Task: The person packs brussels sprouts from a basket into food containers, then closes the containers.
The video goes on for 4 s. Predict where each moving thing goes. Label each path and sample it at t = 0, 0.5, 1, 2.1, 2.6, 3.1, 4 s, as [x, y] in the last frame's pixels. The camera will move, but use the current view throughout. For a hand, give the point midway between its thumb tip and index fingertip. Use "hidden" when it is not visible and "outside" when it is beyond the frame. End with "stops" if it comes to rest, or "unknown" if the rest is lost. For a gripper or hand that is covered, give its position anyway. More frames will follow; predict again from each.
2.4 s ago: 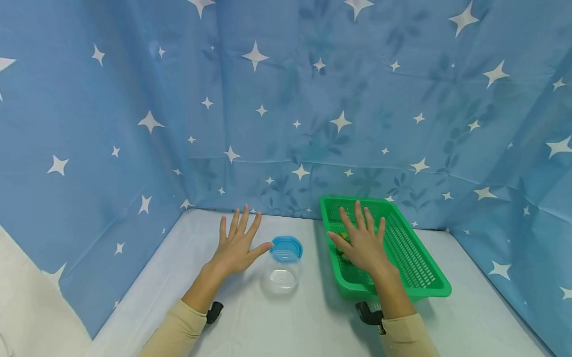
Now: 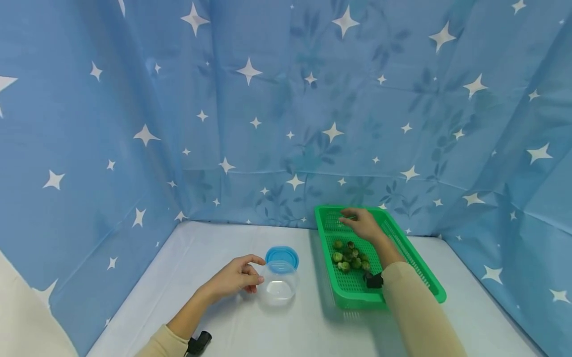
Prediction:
green brussels sprout: [350, 245] [350, 245] [350, 245] [351, 245] [342, 227] [329, 210] [299, 236]
right hand: [344, 217] [349, 233] [351, 242] [353, 244] [345, 230] [331, 213] [303, 239]

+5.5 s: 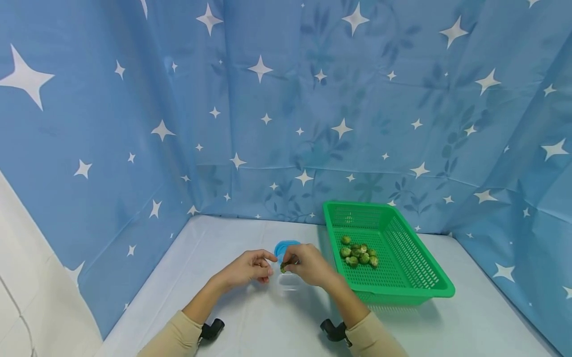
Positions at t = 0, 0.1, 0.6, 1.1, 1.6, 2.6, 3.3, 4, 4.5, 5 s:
green brussels sprout: [283, 269] [283, 270] [282, 276] [281, 280] [282, 281] stops
right hand: [288, 270] [288, 270] [287, 275] [285, 283] [284, 283] [284, 282] [289, 263] [313, 230] [331, 215] [346, 210]

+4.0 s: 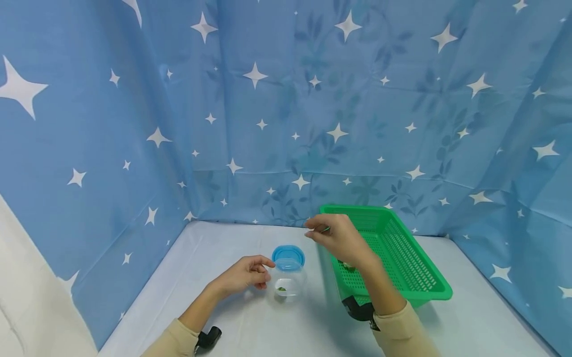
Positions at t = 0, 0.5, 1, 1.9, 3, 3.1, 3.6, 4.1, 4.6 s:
right hand: [310, 234] [328, 219] [343, 213] [350, 231] [354, 248] [355, 249] [356, 249] [355, 245] [352, 240]

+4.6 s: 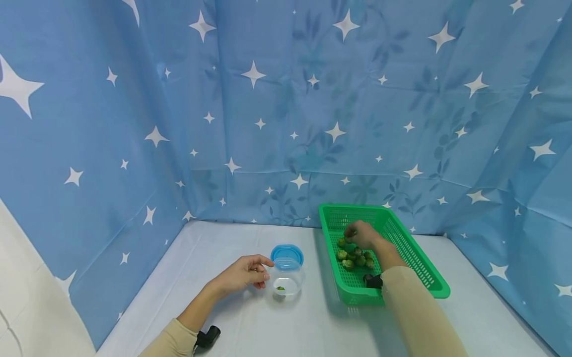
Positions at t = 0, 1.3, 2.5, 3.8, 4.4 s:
green brussels sprout: [349, 241] [336, 212] [299, 224] [287, 258] [290, 272]
right hand: [351, 239] [333, 217] [300, 229] [289, 261] [292, 276]

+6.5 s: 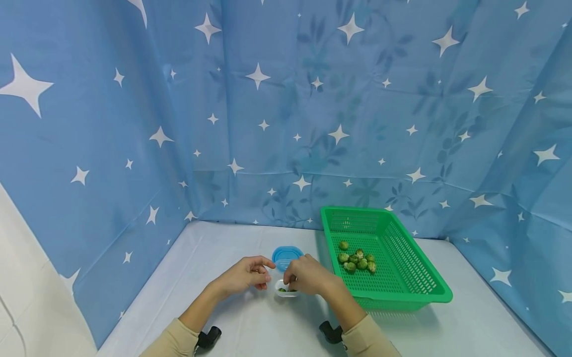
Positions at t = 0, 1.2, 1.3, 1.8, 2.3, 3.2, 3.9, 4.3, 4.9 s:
right hand: [290, 289] [289, 283] [289, 278] [294, 257] [301, 242] [323, 214] [335, 211] [338, 217] [343, 224]

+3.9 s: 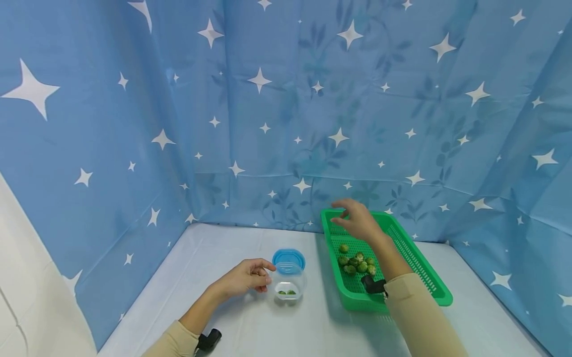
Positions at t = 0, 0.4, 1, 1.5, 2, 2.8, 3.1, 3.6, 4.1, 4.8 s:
green brussels sprout: [344, 248] [344, 248] [344, 248] [344, 248] [344, 247] [346, 249] [347, 251] [349, 250] [348, 245] [342, 231]
right hand: [335, 214] [338, 219] [343, 226] [344, 242] [347, 247] [350, 249] [351, 250] [353, 249] [354, 242] [349, 229]

